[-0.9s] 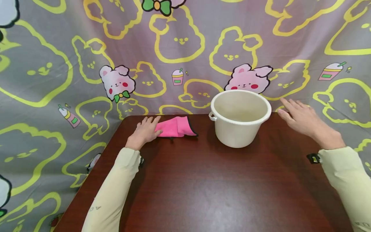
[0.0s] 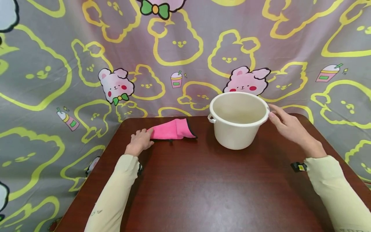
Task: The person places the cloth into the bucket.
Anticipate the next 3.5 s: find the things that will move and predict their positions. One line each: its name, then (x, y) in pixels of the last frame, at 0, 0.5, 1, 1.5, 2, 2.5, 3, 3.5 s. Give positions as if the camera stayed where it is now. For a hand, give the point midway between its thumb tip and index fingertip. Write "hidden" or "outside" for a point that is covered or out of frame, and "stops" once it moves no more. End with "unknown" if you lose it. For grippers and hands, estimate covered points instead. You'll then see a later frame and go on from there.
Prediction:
pink and gray cloth: (173, 130) (172, 131) (175, 131) (174, 130) (179, 128) (185, 113) (197, 95) (228, 87)
left hand: (153, 136) (148, 138) (157, 136) (166, 128) (174, 119) (179, 108) (192, 87) (222, 82)

